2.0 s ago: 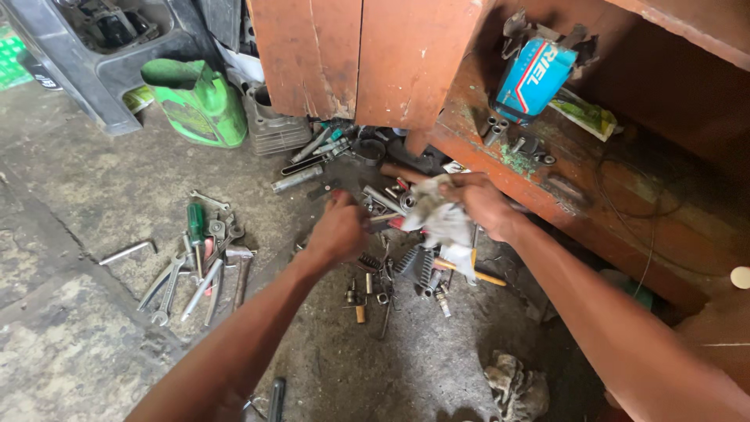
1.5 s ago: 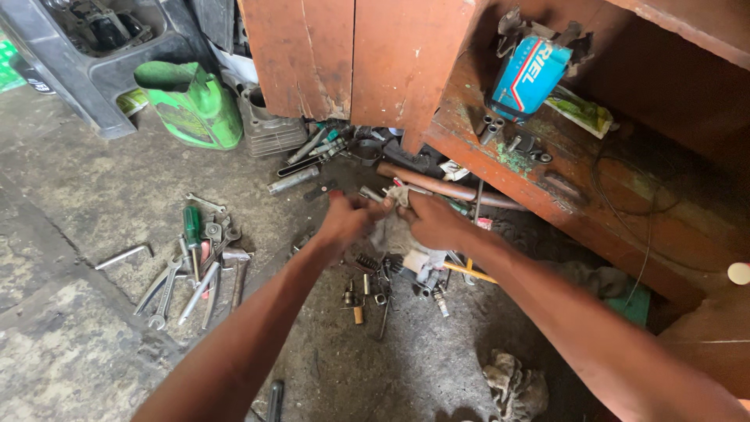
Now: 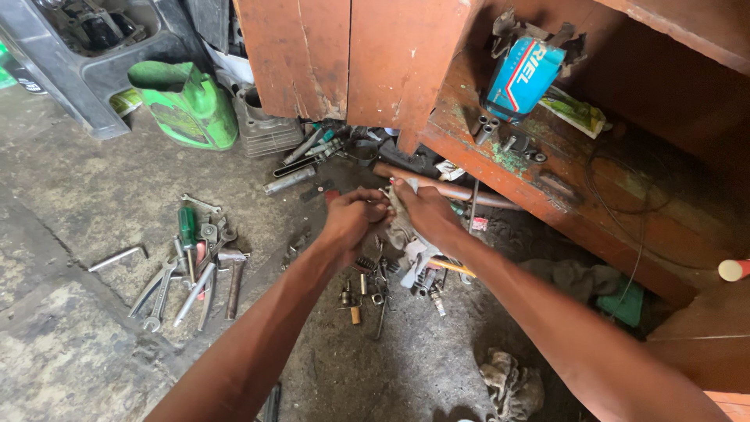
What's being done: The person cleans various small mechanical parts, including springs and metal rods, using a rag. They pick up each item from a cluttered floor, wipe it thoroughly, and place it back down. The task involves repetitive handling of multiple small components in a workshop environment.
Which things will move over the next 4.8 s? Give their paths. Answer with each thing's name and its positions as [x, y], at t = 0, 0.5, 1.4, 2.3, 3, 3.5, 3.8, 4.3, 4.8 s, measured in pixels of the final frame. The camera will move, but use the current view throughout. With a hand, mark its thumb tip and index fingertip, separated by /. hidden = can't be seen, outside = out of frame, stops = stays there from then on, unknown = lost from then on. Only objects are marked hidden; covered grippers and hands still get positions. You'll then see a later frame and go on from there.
dirty white rag: [407, 232] [397, 231] [456, 222] [467, 226] [471, 232] [409, 218] [412, 220] [427, 238] [424, 228]
left hand: [383, 204]/[384, 199] [383, 201]/[390, 207] [266, 203]/[261, 207] [364, 216]/[360, 208] [375, 196]/[371, 195] [380, 199]/[382, 201] [378, 204]/[381, 209] [396, 212]/[401, 227] [359, 184]/[362, 186]
right hand: [399, 183]/[405, 213] [403, 221]/[390, 211] [450, 182]/[466, 193] [462, 196]/[465, 193] [464, 190]/[472, 212] [397, 185]/[396, 184] [401, 185]/[395, 186] [402, 209]/[406, 204] [410, 193]/[402, 179]

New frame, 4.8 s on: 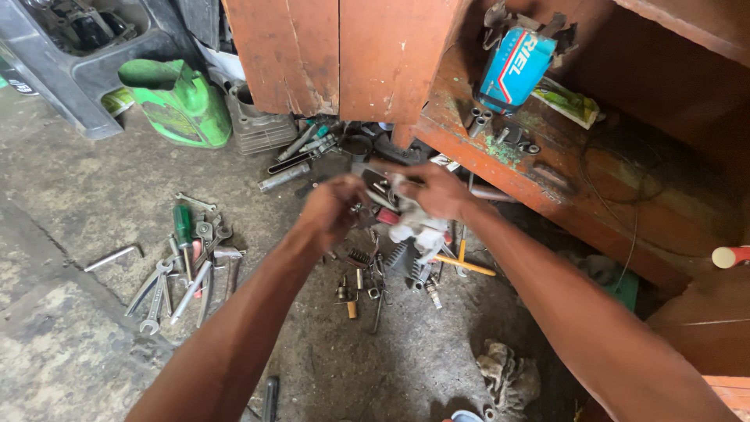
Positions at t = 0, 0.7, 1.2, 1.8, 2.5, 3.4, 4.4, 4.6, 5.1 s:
dirty white rag: [418, 225] [408, 252] [416, 247] [490, 226] [448, 205] [455, 209] [411, 218] [424, 209] [399, 207]
small metal part: [362, 209] [380, 216] [391, 220] hidden hidden hidden hidden hidden hidden
left hand: [352, 182]/[355, 184] [392, 223]/[381, 222] [385, 228]/[383, 242] [210, 247]/[208, 258] [334, 209]/[335, 200] [356, 199]/[357, 195] [410, 223]/[415, 232] [419, 248]/[424, 261] [393, 242]/[399, 243]
right hand: [403, 190]/[396, 177] [393, 211]/[392, 213] [396, 212]/[401, 212] [480, 174]/[478, 171] [465, 175]/[458, 178] [472, 181]/[462, 179] [428, 168]/[406, 185] [449, 160]/[427, 185] [411, 156]/[404, 172]

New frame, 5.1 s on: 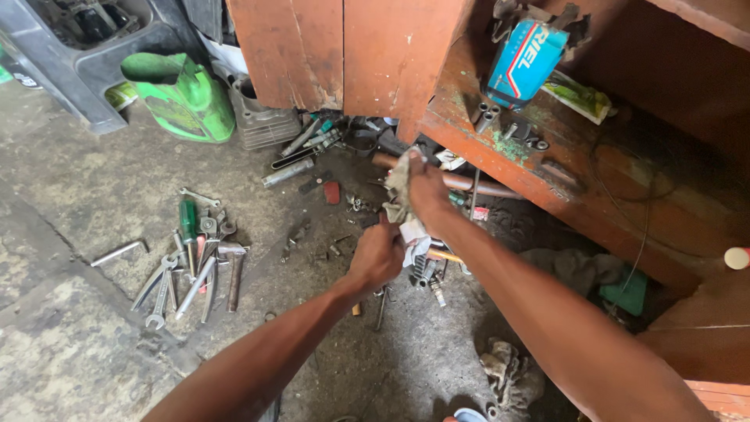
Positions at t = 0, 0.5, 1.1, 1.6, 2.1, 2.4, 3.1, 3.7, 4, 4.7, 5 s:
dirty white rag: [403, 202] [390, 199] [394, 234] [403, 265] [403, 260] [378, 242] [387, 234] [404, 215] [394, 226] [448, 221] [477, 210]
left hand: [397, 237]/[403, 238] [386, 240]/[394, 231] [386, 191]/[395, 199] [352, 177]/[368, 193] [374, 177]/[390, 186] [331, 157]/[358, 160] [319, 160]/[331, 168] [380, 220]/[372, 210] [391, 222]/[379, 215] [290, 202]/[272, 213] [224, 213]/[189, 208]
right hand: [416, 150]/[409, 166] [392, 167]/[391, 168] [394, 200]/[383, 221] [371, 213]/[365, 203] [376, 194]/[383, 226] [359, 203]/[354, 196] [386, 193]/[371, 202] [401, 174]/[389, 180] [378, 190]/[383, 195] [425, 175]/[435, 177] [448, 168]/[461, 173]

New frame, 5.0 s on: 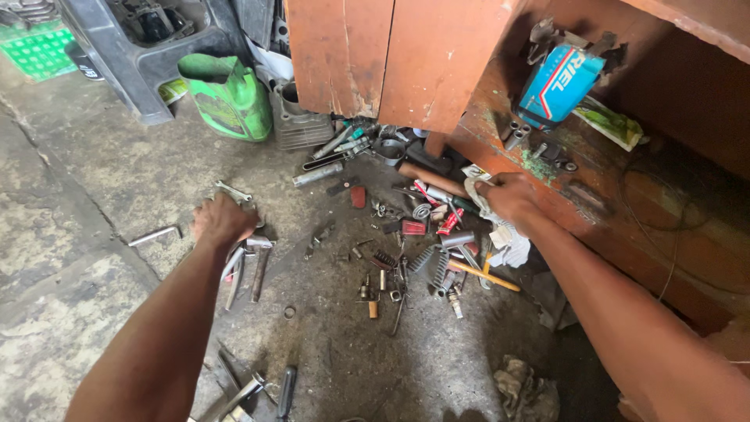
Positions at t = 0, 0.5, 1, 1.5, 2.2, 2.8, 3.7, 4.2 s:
dirty white rag: [502, 229] [476, 220] [479, 225] [479, 225] [475, 207] [423, 194] [444, 212] [434, 194]
round steel socket: [421, 211] [421, 211] [421, 211] [425, 207] [447, 206] [447, 163] [428, 173] [440, 182]
left hand: [256, 210]/[224, 202] [336, 222]/[330, 213] [386, 217]/[386, 208] [417, 217]/[413, 207] [426, 201]/[434, 201] [436, 164]/[428, 158] [416, 178]/[414, 163] [409, 145]/[419, 127]
right hand: [476, 185]/[487, 191] [485, 188]/[476, 184] [518, 190]/[498, 187] [515, 199]/[497, 197] [479, 171]/[457, 161] [469, 146]/[449, 147] [422, 189]/[414, 184] [445, 163]/[421, 180]

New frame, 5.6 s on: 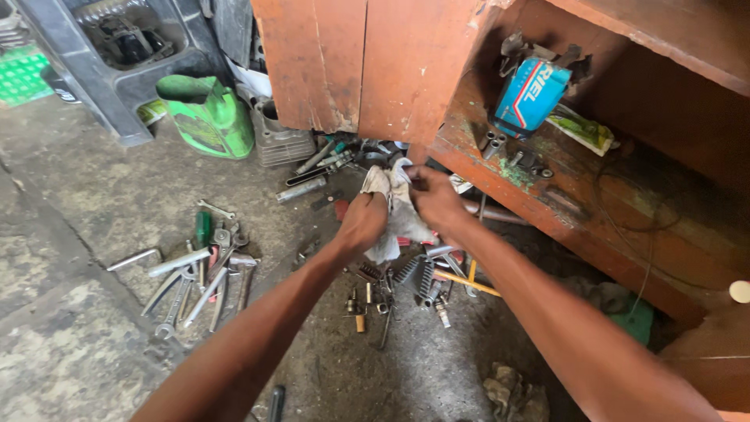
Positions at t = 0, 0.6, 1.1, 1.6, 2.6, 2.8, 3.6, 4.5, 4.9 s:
dirty white rag: [395, 211] [403, 225] [404, 228] [400, 219] [391, 215] [392, 204] [408, 223] [392, 224] [399, 229]
left hand: [379, 195]/[385, 202] [401, 217]/[390, 177] [398, 230]/[389, 198] [387, 206]/[389, 203] [364, 198]/[370, 208] [364, 202]/[375, 210] [397, 219]/[399, 215] [382, 215]/[402, 218] [406, 230]/[414, 213]
right hand: [399, 188]/[396, 181] [406, 183]/[401, 175] [396, 186]/[386, 190] [416, 180]/[393, 191] [418, 220]/[406, 183] [421, 213]/[413, 188] [419, 213]/[405, 191] [434, 209]/[433, 209] [432, 213]/[431, 213]

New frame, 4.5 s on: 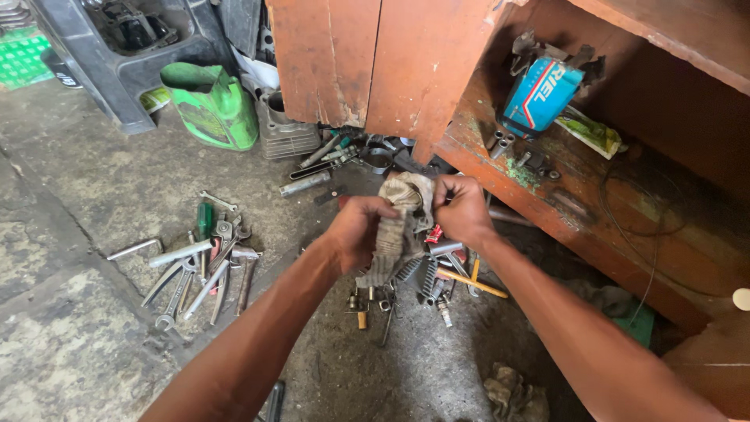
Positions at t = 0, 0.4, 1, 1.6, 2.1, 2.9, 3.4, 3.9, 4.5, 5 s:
dirty white rag: [401, 220] [407, 225] [417, 252] [399, 233] [405, 233] [422, 218] [398, 260] [413, 276] [419, 209] [462, 229]
round steel socket: hidden hidden [426, 242] hidden hidden [368, 208] [387, 225] [380, 241] [356, 245] hidden
left hand: [393, 211]/[412, 214] [416, 227]/[424, 210] [384, 262]/[416, 248] [370, 212]/[370, 205] [403, 189]/[401, 198] [359, 184]/[378, 210] [371, 201]/[392, 226] [386, 230]/[373, 252] [366, 240]/[356, 249] [231, 242]/[209, 222]
right hand: [443, 207]/[443, 207] [440, 210]/[440, 211] [429, 243]/[418, 236] [425, 229]/[418, 208] [415, 217]/[412, 209] [462, 180]/[429, 177] [389, 235]/[395, 226] [411, 249]/[384, 250] [449, 174]/[442, 164] [477, 181]/[482, 171]

